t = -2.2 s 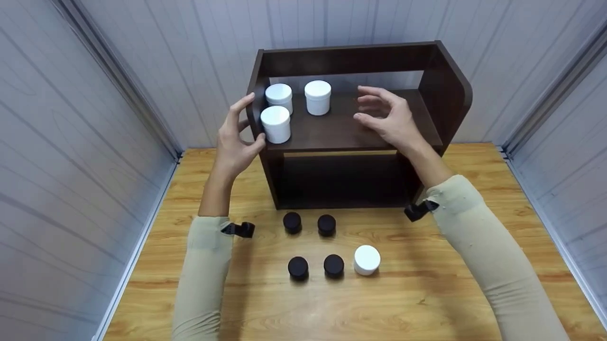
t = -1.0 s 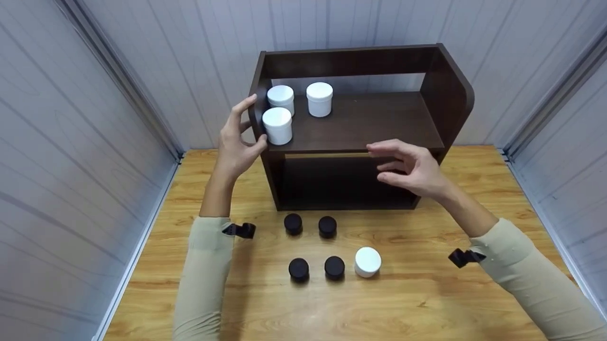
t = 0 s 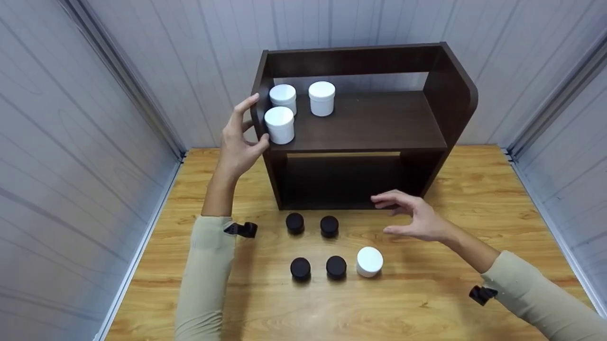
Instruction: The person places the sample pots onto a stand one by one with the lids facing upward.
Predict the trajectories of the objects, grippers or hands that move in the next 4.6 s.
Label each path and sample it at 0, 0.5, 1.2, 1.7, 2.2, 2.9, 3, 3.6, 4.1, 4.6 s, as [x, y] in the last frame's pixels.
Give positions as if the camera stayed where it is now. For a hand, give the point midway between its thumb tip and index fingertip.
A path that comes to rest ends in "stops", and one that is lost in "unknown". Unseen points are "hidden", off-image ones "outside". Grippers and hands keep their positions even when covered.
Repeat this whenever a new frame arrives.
white sample pot: [370, 261] [370, 261] [370, 261] [370, 261] [370, 261] [369, 257] [368, 256] [365, 256] [371, 251] [374, 247]
right hand: [375, 213] [371, 234] [368, 255] [364, 261] [366, 264] [367, 260] [367, 259] [363, 257] [368, 253] [371, 249]

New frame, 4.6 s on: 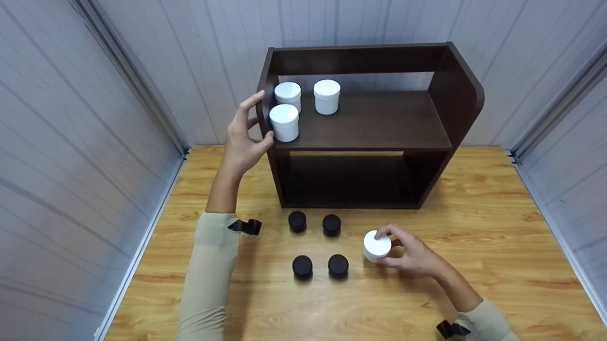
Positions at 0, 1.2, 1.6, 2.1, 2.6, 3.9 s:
white sample pot: [377, 246] [376, 223] [369, 207] [359, 181] [351, 153] [338, 116]
right hand: [374, 248] [372, 226] [366, 211] [357, 185] [350, 154] [335, 117]

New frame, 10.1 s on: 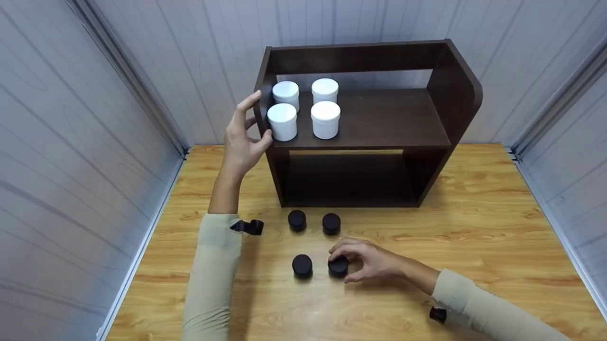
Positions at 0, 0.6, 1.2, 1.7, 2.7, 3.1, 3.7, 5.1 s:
small black sample pot: [338, 265] [337, 267] [338, 264] [339, 251] [351, 211] [360, 187] [368, 147] [366, 92]
right hand: [334, 269] [336, 270] [336, 267] [335, 256] [348, 215] [356, 193] [363, 149] [358, 87]

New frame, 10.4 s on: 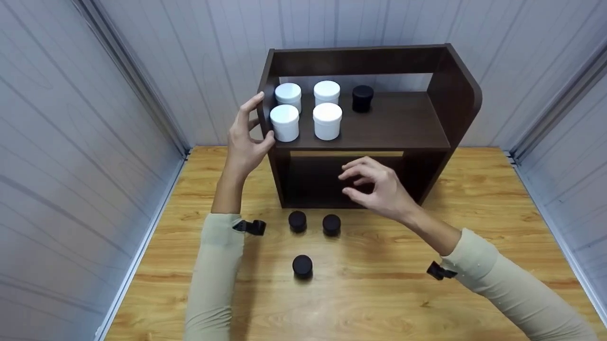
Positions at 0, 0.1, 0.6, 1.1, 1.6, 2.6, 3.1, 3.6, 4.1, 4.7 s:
small black sample pot: [303, 267] [303, 267] [303, 267] [303, 267] [303, 267] [303, 267] [303, 267] [305, 267] [312, 261] [324, 251]
right hand: [339, 184] [335, 188] [323, 206] [317, 230] [311, 254] [301, 269] [301, 267] [303, 268] [311, 264] [323, 254]

